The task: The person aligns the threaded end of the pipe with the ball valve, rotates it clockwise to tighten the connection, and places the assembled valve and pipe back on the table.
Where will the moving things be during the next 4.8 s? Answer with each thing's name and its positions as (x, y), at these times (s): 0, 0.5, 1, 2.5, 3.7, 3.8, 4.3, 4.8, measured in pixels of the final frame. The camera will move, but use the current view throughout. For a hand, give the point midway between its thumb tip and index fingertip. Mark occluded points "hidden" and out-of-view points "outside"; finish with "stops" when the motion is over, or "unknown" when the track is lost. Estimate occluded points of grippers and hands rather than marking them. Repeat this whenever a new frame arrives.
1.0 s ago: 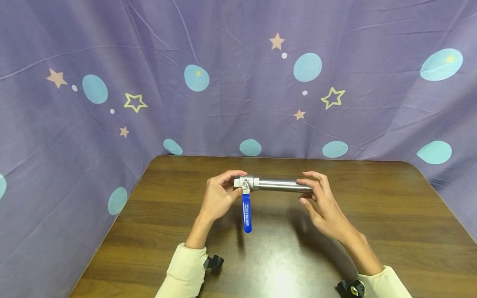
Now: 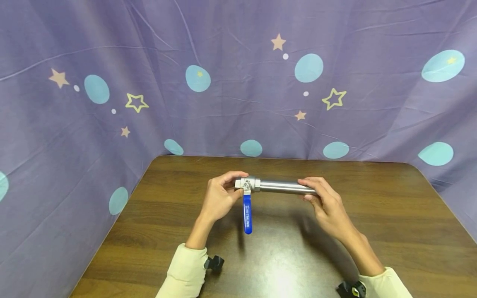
right hand: (296, 189) (295, 190) (295, 190) (295, 190) (292, 189) (291, 190) (288, 192) (287, 196)

